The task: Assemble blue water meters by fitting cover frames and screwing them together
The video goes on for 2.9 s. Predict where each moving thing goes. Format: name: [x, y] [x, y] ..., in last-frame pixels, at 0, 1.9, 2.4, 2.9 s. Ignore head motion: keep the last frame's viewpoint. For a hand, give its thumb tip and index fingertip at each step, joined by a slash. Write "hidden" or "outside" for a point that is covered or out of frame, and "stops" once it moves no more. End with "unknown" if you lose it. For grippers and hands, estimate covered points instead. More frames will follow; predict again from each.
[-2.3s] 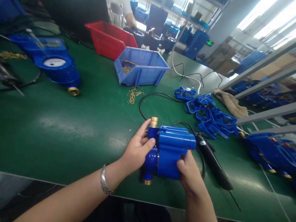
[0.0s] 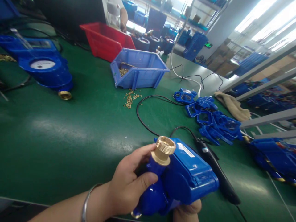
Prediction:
blue water meter with cover: [173, 179] [188, 185] [164, 178] [150, 173]
left hand: [157, 174]/[158, 145] [173, 221]/[178, 166] [157, 168]/[158, 138] [136, 141]/[142, 129]

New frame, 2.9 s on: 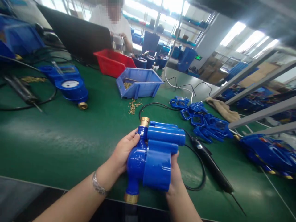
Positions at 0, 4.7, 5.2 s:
blue water meter with cover: [154, 157] [108, 91] [108, 91]
blue water meter with LCD: hidden [223, 168] [154, 159]
right hand: [174, 147]/[148, 147] [238, 165]/[230, 153] [163, 153]/[165, 144]

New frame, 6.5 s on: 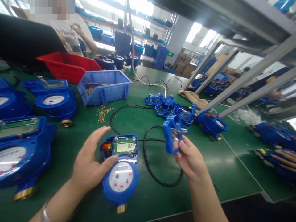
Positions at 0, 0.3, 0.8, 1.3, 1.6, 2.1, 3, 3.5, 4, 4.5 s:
blue water meter with LCD: [119, 162] [117, 160] [117, 160] [117, 160] [117, 160] [117, 160] [120, 164] [121, 165] [121, 164] [125, 164]
blue cover frame: [173, 134] [161, 175] [162, 176] [162, 175] [166, 173] [165, 158] [116, 143] [118, 145] [118, 145] [123, 145]
right hand: [178, 140]/[176, 136] [154, 169]/[145, 171] [172, 162]/[146, 167] [172, 161]/[146, 164] [172, 161]/[153, 159] [179, 171]/[165, 138] [121, 155]/[115, 126] [126, 156]/[116, 133] [128, 156]/[118, 134] [132, 126]/[127, 130]

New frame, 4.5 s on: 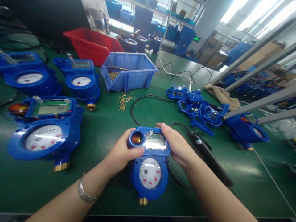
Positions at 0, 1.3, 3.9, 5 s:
blue cover frame: [149, 142] [149, 143] [212, 157] [146, 143]
right hand: [161, 123]/[153, 125] [155, 141]/[153, 125] [232, 159]/[201, 145] [148, 157]/[143, 131]

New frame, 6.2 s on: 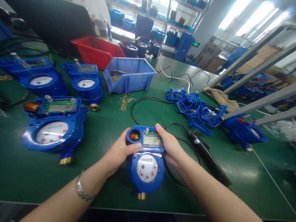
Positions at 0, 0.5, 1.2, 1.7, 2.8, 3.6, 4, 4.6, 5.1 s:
blue water meter with LCD: [146, 158] [153, 151] [142, 154] [144, 153] [127, 130] stops
blue cover frame: [146, 139] [152, 175] [135, 181] [134, 176] [121, 150] [121, 151] [120, 150] [120, 151] [120, 153]
small brass screws: hidden hidden hidden hidden hidden [137, 122] [133, 99] [138, 95] [149, 124]
right hand: [153, 124]/[148, 132] [164, 164]/[163, 132] [152, 178]/[152, 165] [150, 164]/[145, 162] [133, 106]/[134, 105] [131, 126]/[141, 123] [131, 96]/[132, 94] [134, 93]/[135, 93] [150, 125]/[150, 127]

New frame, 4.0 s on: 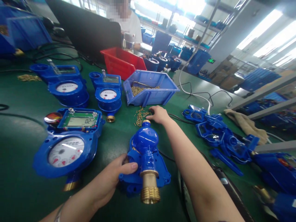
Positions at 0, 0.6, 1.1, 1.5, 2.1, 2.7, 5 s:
blue water meter with LCD: [146, 160] [146, 161] [146, 159] [145, 160] [145, 160] [145, 161] [161, 177]
blue cover frame: [137, 191] [136, 191] [136, 193] [135, 194] [135, 194] [135, 195] [150, 213]
black electric screwdriver: [229, 190] [229, 190] [229, 190] [229, 190] [229, 190] [229, 190] outside
small brass screws: [149, 115] [156, 112] [167, 150] [167, 177] [169, 154] [169, 154] hidden
left hand: [140, 163]/[144, 155] [139, 163]/[144, 156] [139, 163]/[144, 158] [140, 162]/[145, 158] [139, 163]/[144, 159] [140, 164]/[144, 160] [158, 180]/[155, 169]
right hand: [148, 111]/[149, 108] [152, 110]/[153, 109] [168, 151]/[169, 154] [168, 177]/[164, 181] [174, 155]/[170, 155] [171, 154]/[169, 155] outside

